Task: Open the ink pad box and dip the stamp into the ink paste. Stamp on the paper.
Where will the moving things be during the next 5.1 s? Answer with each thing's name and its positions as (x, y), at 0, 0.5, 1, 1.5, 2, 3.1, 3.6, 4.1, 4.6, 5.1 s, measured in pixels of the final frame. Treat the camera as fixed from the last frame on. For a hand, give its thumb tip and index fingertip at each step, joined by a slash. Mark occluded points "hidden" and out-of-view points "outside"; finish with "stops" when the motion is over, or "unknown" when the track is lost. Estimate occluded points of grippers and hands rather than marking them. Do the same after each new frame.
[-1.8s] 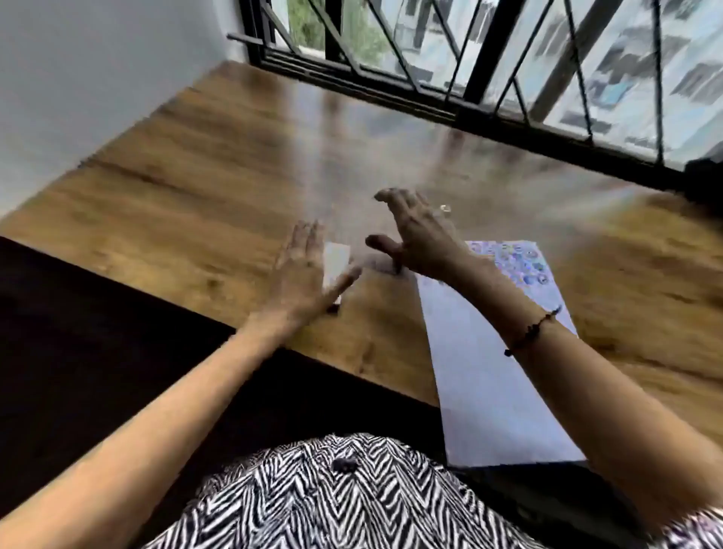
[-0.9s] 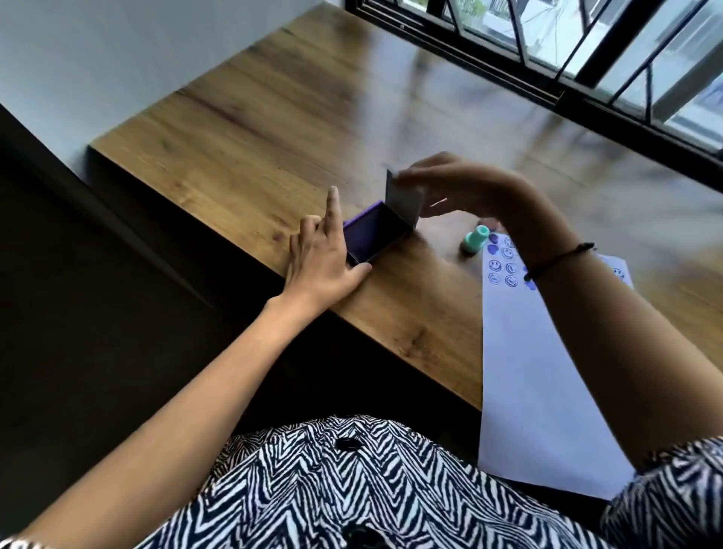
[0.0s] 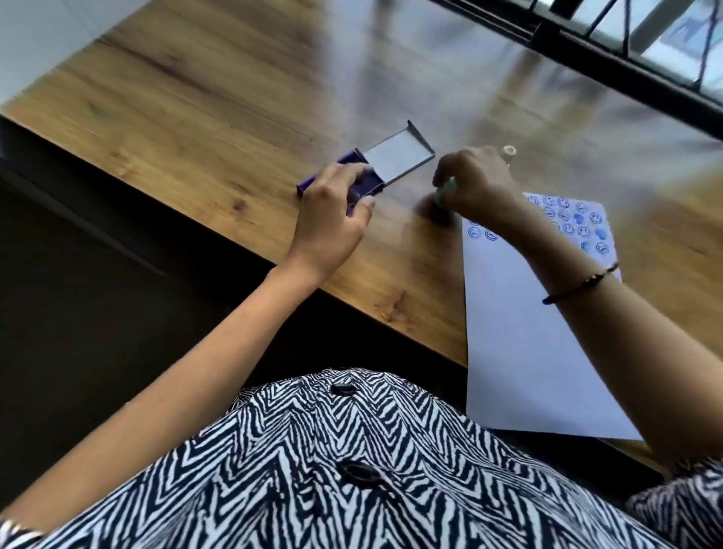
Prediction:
teal stamp: (447, 190) (351, 197) (336, 170) (319, 184) (310, 188) (367, 184) (490, 247) (482, 242) (476, 240) (490, 237)
teal stamp cap: hidden (342, 199) (297, 176) (290, 184) (288, 187) (306, 189) (476, 289) (468, 292) stops
left hand: (370, 195)/(369, 164) (338, 199)/(341, 193) (302, 178)/(302, 175) (288, 187)/(294, 186) (289, 187)/(298, 188) (310, 192)/(316, 194) (470, 289)/(466, 274) (469, 291)/(463, 276) (462, 291)/(459, 285) (466, 294)/(463, 284)
right hand: (442, 192)/(438, 177) (359, 201)/(354, 188) (355, 163)/(348, 158) (331, 182)/(320, 174) (320, 191)/(313, 182) (365, 192)/(357, 180) (485, 247)/(484, 236) (481, 242)/(484, 231) stops

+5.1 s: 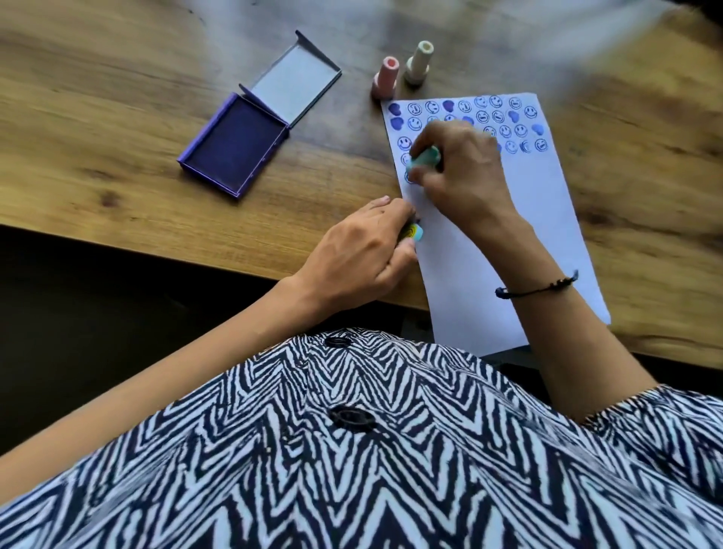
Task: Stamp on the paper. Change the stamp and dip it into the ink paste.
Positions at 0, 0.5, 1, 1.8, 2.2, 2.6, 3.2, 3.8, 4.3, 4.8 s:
teal stamp: (425, 162) (447, 182) (427, 187) (381, 213) stops
pink stamp: (385, 78) (385, 78) (385, 78) (385, 78) (385, 78) (331, 101) (237, 144) (228, 144) (220, 144) (333, 142)
teal stamp cap: (413, 232) (405, 195) (405, 185) hidden hidden hidden hidden hidden hidden hidden
pink stamp cap: hidden hidden hidden hidden hidden (305, 104) (177, 151) (162, 142) stops
left hand: (412, 236)/(407, 223) (400, 197)/(403, 189) (401, 191)/(406, 171) (344, 187)/(357, 173) (335, 143)/(347, 118) (311, 119)/(307, 94) (158, 133)/(161, 126) (153, 142)/(162, 138) (154, 145)/(164, 140) (157, 139)/(169, 139)
right hand: (417, 164)/(412, 150) (439, 181)/(443, 170) (416, 187)/(422, 175) (377, 211)/(375, 198) (394, 63)/(392, 36) (307, 99)/(315, 90) (229, 134)/(221, 142) (206, 142)/(203, 144) (214, 139)/(205, 144) (199, 141)/(199, 145)

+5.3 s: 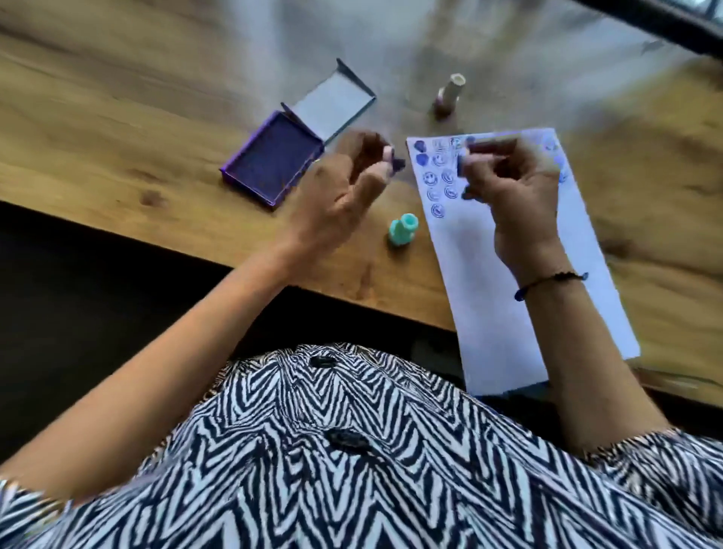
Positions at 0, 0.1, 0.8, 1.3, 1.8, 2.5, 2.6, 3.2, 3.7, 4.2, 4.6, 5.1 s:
pink stamp: (471, 165) (478, 188) (462, 207) (456, 207) (466, 205) (473, 169) (468, 168) (407, 183) (389, 197) stops
cream white stamp: (450, 94) (450, 94) (450, 94) (450, 94) (450, 94) (450, 94) (450, 94) (450, 94) (463, 87) (354, 116) (280, 154) (263, 120)
pink stamp cap: (389, 156) (426, 169) (430, 166) (432, 167) (431, 168) (446, 166) (446, 165) hidden hidden hidden hidden hidden
cream white stamp cap: hidden hidden hidden hidden hidden hidden hidden hidden hidden hidden (252, 159) (212, 164)
left hand: (383, 156)/(390, 153) (425, 168)/(427, 162) (432, 164)/(429, 165) (433, 163)/(430, 161) (431, 167)/(431, 165) (442, 178)/(445, 162) (439, 180)/(445, 164) (391, 172)/(393, 158) (364, 156)/(370, 138) (321, 144)/(315, 119) (254, 168)/(254, 153) (205, 159)/(210, 164)
right hand: (463, 162)/(468, 153) (470, 186)/(474, 177) (466, 193)/(462, 187) (472, 195)/(461, 190) (473, 196)/(462, 190) (463, 159)/(472, 153) (459, 160)/(467, 156) (409, 178)/(395, 174) (441, 88)/(448, 79) (347, 119)/(345, 113) (271, 154)/(259, 150) (260, 112)/(239, 112)

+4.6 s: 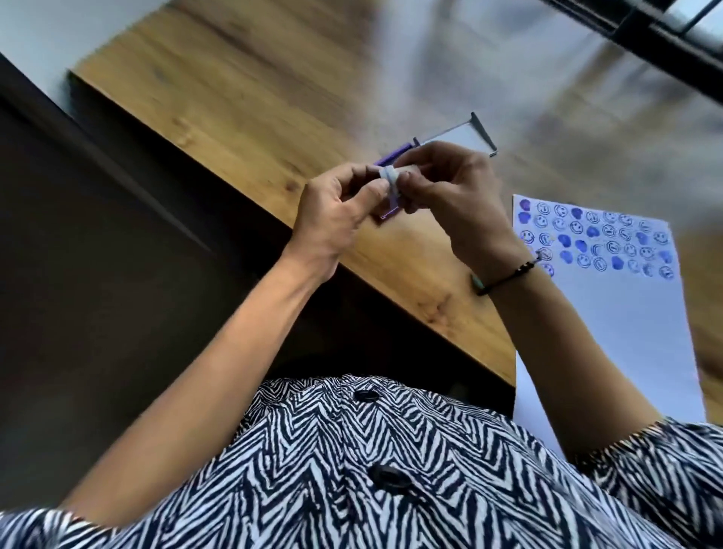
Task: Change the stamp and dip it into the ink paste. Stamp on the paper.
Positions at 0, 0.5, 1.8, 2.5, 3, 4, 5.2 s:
cream white stamp: (402, 179) (394, 146) (388, 175) (599, 269) (574, 271) (567, 271) (607, 302)
cream white stamp cap: (385, 178) (350, 173) (357, 175) (591, 338) (568, 328) (562, 332) (579, 291)
left hand: (383, 185)/(390, 174) (345, 168)/(351, 173) (362, 179)/(365, 177) (600, 337)/(584, 323) (581, 327)/(565, 308) (579, 333)/(560, 314) (573, 293)/(577, 282)
right hand: (400, 178)/(394, 172) (404, 143)/(386, 139) (392, 162)/(380, 160) (596, 268)/(587, 255) (587, 258)/(576, 252) (582, 269)/(568, 261) (591, 294)/(602, 288)

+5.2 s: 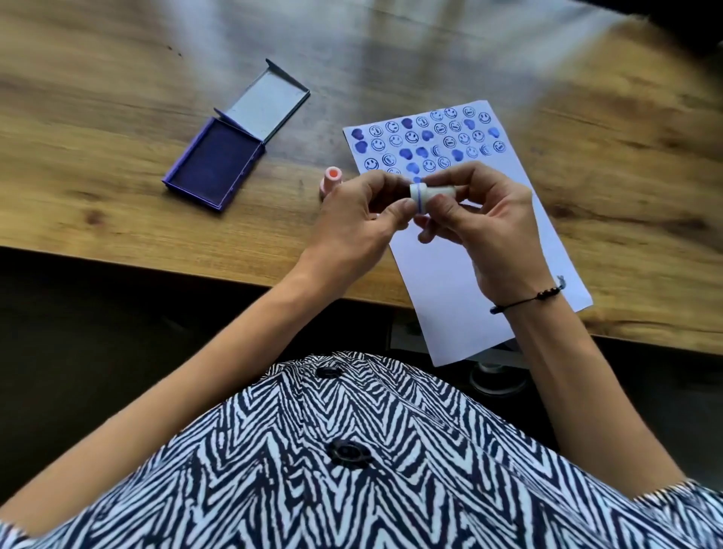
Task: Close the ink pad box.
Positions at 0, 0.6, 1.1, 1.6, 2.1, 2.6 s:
purple ink pad box with hinged lid: (217, 161) (217, 161) (205, 152) (227, 135) (222, 168) (219, 167)
cream white stamp: (433, 197) (320, 136) stops
left hand: (412, 201)/(414, 189) (273, 122)/(244, 94) (287, 109)/(254, 86) (243, 101)/(186, 37) (117, 130)/(132, 117) (134, 125)/(152, 119)
right hand: (424, 195)/(427, 186) (327, 121)/(316, 110) (309, 67)/(320, 56) outside/(212, 64) (218, 207)/(227, 138) (214, 208)/(225, 140)

